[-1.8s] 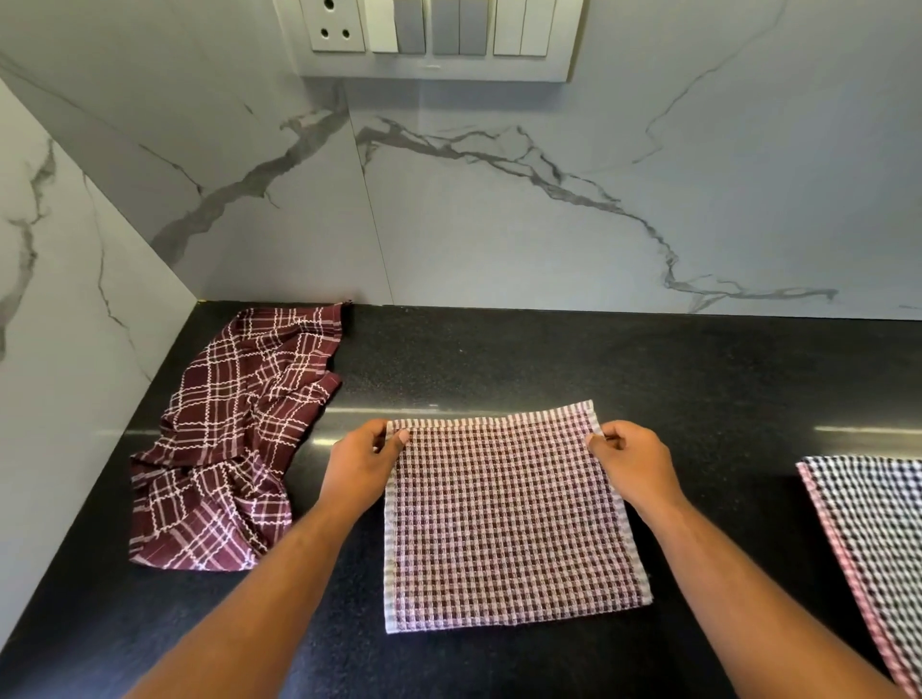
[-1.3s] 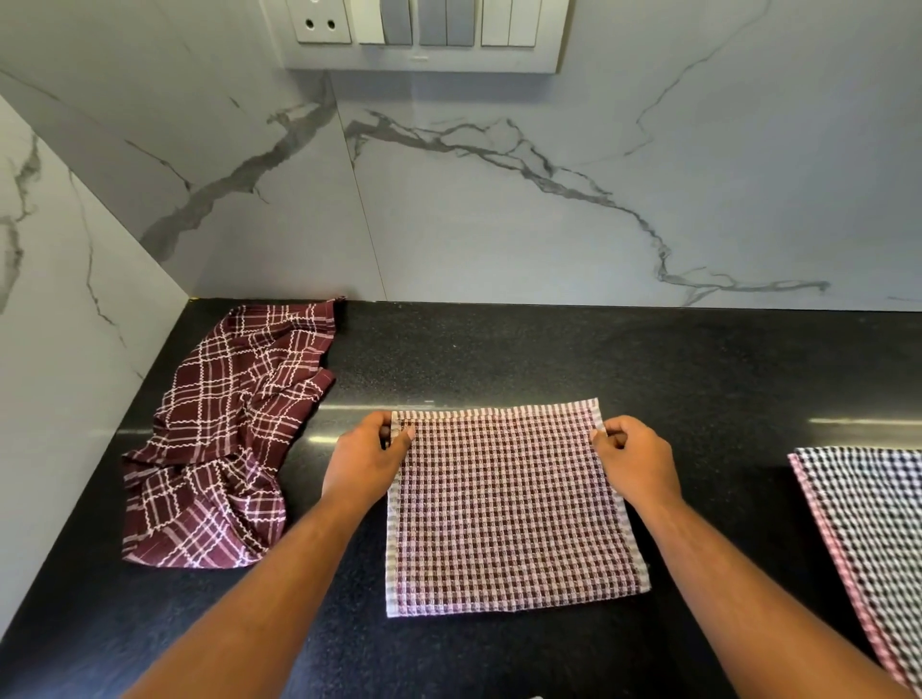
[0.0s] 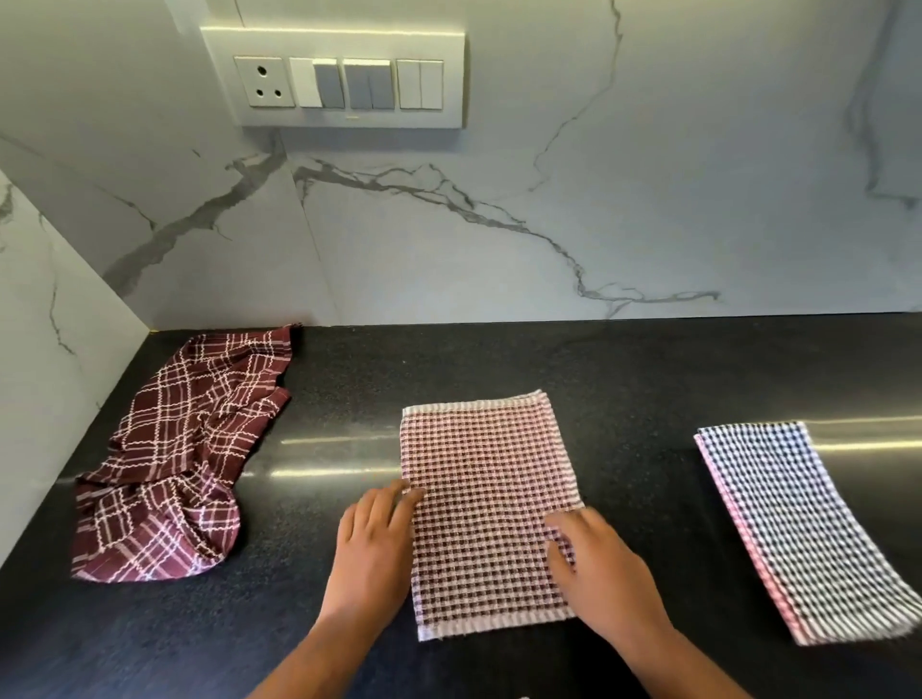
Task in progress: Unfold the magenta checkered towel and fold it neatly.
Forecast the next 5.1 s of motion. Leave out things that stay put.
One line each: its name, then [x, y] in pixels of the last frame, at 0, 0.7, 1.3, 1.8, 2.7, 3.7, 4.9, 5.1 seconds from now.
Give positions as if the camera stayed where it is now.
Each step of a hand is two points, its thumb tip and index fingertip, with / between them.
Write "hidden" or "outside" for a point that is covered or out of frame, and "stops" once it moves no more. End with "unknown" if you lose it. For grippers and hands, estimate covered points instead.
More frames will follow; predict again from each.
magenta and white checkered towel: [487, 512] [492, 509] [487, 509] [487, 537] [483, 509] [547, 530] [823, 515] [823, 515]
left hand: [420, 540]/[415, 502] [416, 573]/[401, 558] [401, 582]/[426, 545] [405, 589]/[422, 580] [407, 474]/[402, 491] [477, 468]/[481, 437] [686, 445]/[709, 422] [565, 463]/[583, 434]
right hand: [551, 541]/[551, 518] [578, 559]/[584, 547] [575, 567]/[545, 538] [578, 577]/[563, 563] [551, 490]/[559, 500] [620, 554]/[649, 492] [850, 572]/[853, 532] [720, 530]/[715, 493]

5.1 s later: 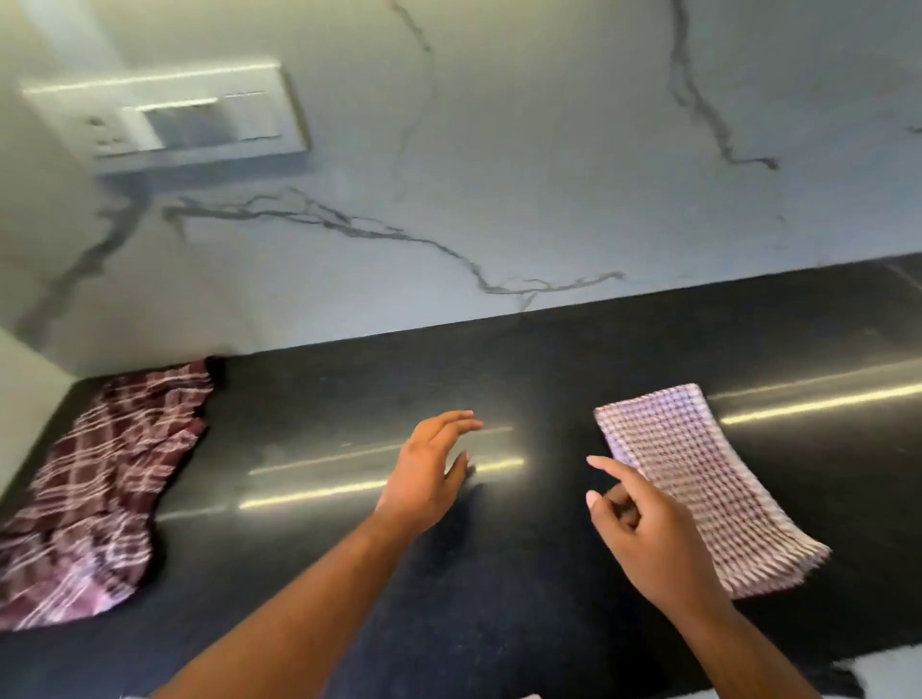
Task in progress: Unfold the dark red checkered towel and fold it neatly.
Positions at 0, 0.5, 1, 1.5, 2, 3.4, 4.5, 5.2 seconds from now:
dark red plaid towel: [101, 490] [101, 490] [94, 494] [156, 556] [220, 314] [382, 514] [399, 492] [400, 498]
left hand: [462, 457]/[477, 428] [154, 592]/[127, 554] [111, 581]/[133, 561] [28, 611]/[66, 567] outside [183, 548]/[187, 539] [201, 455]/[195, 432] [368, 537]/[326, 488]
right hand: [594, 505]/[589, 469] [278, 537]/[266, 516] [172, 588]/[120, 532] [181, 561]/[237, 542] [280, 168]/[280, 143] [509, 471]/[498, 448] [461, 375]/[463, 349] [420, 481]/[432, 432]

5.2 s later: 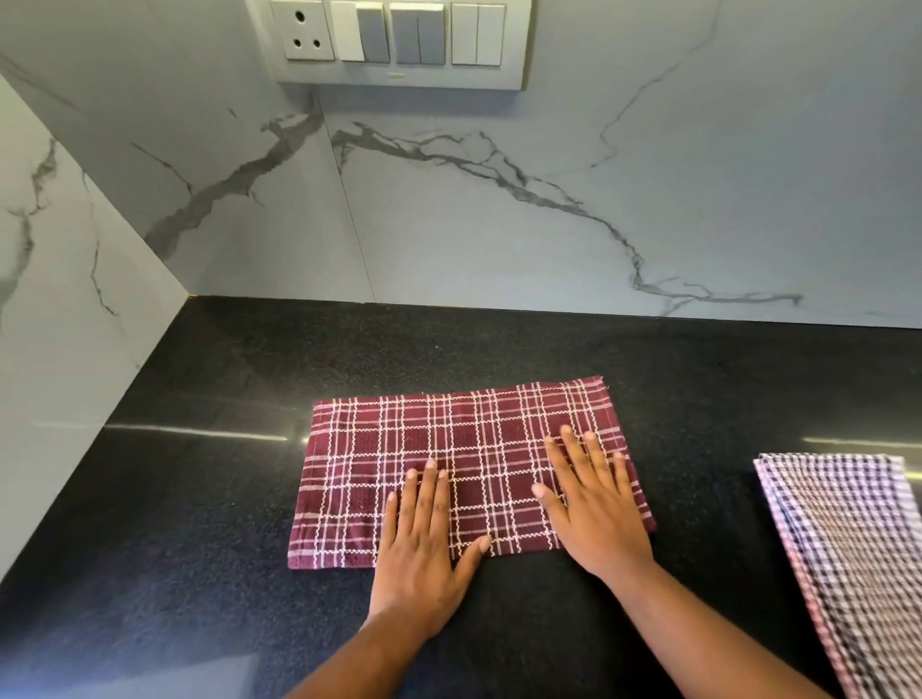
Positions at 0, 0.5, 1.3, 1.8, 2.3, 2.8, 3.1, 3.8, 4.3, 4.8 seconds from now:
dark red plaid towel: [464, 473] [464, 473] [495, 496] [476, 508] [470, 508] [452, 508] [447, 523] [462, 517] [460, 520] [468, 509]
left hand: [483, 540]/[439, 474] [528, 574]/[483, 498] [411, 519]/[412, 495] [343, 507]/[348, 485] [357, 515]/[366, 480] [367, 554]/[338, 537] [373, 570]/[354, 565] [384, 613]/[410, 558] [364, 528]/[364, 500] [393, 473]/[367, 448]
right hand: [540, 488]/[555, 436] [652, 549]/[689, 507] [640, 497]/[635, 454] [348, 625]/[323, 588] [348, 608]/[337, 571] [516, 567]/[530, 567] [502, 604]/[528, 626] [545, 574]/[510, 549] [531, 535]/[524, 541] [534, 507]/[541, 531]

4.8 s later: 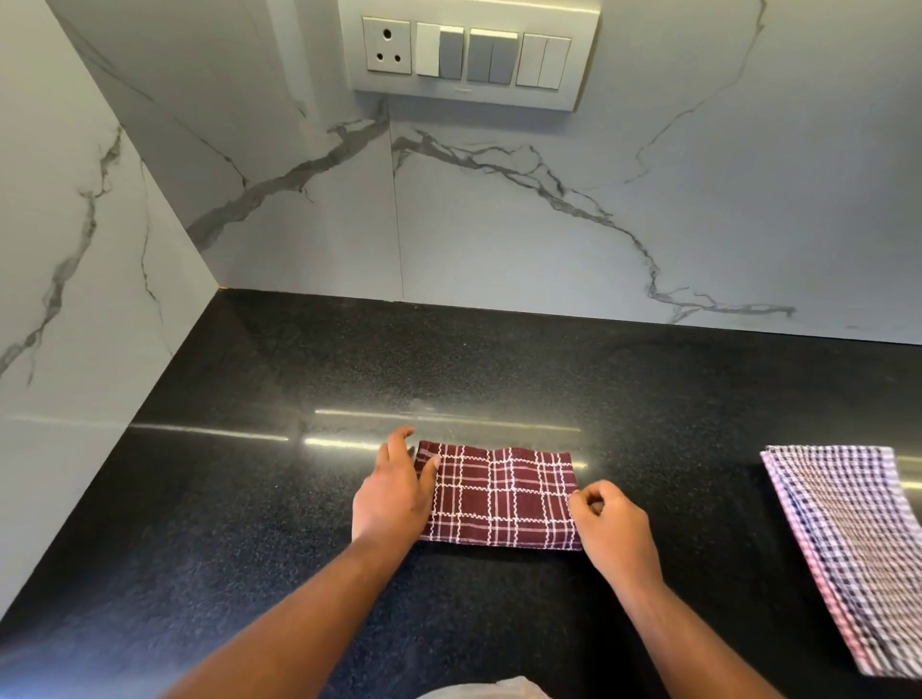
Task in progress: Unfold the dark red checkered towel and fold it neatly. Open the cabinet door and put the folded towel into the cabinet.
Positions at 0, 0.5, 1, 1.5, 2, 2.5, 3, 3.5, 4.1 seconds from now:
dark red plaid towel: [498, 497] [504, 501] [774, 511] [911, 548] stops
left hand: [438, 456]/[410, 435] [458, 477]/[436, 467] [711, 438]/[724, 406] [864, 471]/[876, 445] [828, 398]/[828, 350] outside unknown
right hand: [570, 490]/[576, 513] [555, 532]/[570, 517] [826, 581]/[891, 544] outside outside outside unknown

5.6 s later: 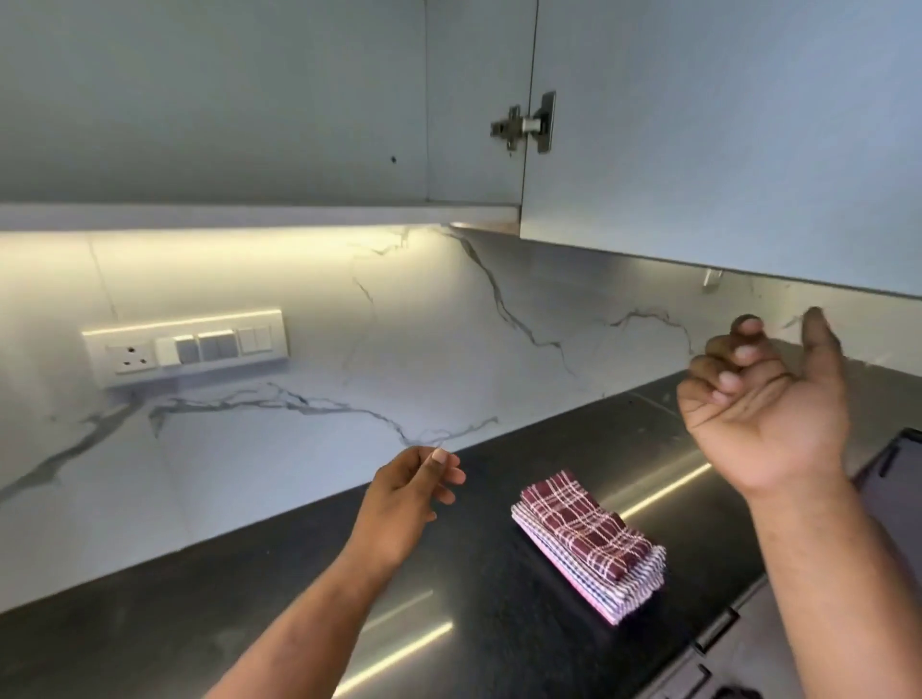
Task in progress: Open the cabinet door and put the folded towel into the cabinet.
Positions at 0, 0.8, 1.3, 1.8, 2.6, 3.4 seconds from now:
magenta and white checkered towel: [622, 585] [622, 585] [609, 598] [498, 554] [85, 21] [130, 152]
dark red plaid towel: [585, 526] [581, 525] [573, 534] [470, 474] outside [121, 128]
stack of folded blue checkered and pink towels: [583, 584] [583, 584] [616, 611] [501, 568] [94, 103] [140, 187]
left hand: [437, 456]/[454, 469] [552, 544]/[543, 559] [582, 540]/[570, 546] [474, 500]/[437, 479] outside [60, 136]/[76, 153]
right hand: [801, 315]/[750, 335] [594, 510]/[604, 506] [576, 539]/[580, 554] [484, 473]/[470, 475] outside [150, 135]/[170, 155]

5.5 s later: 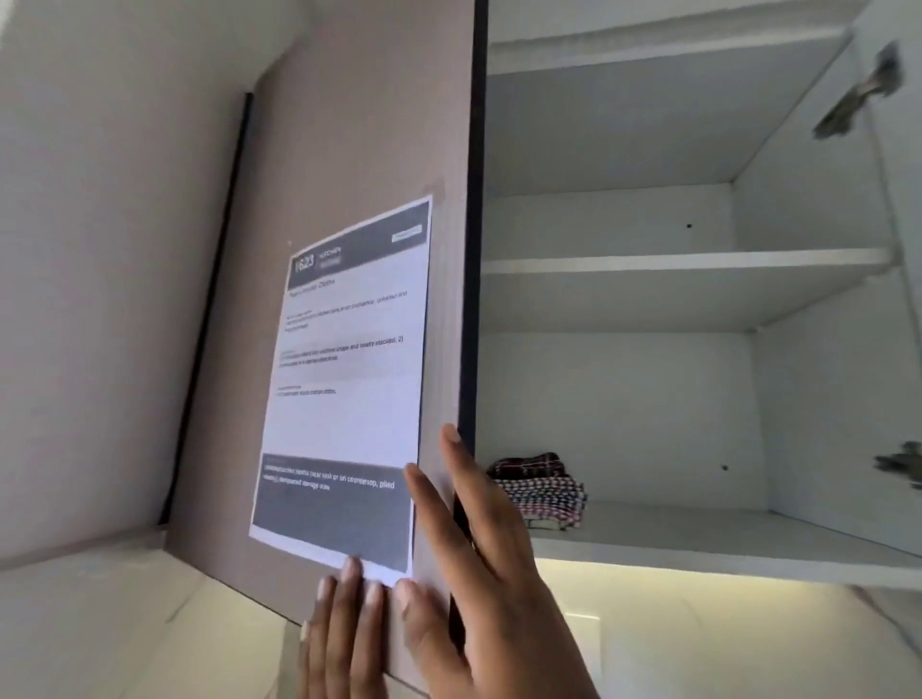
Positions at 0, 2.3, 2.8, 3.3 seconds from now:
brown cabinet door with dark-banded notice: [339, 331] [350, 294] stops
brown cabinet door with sheet marked 15: [900, 159] hidden [732, 286] hidden

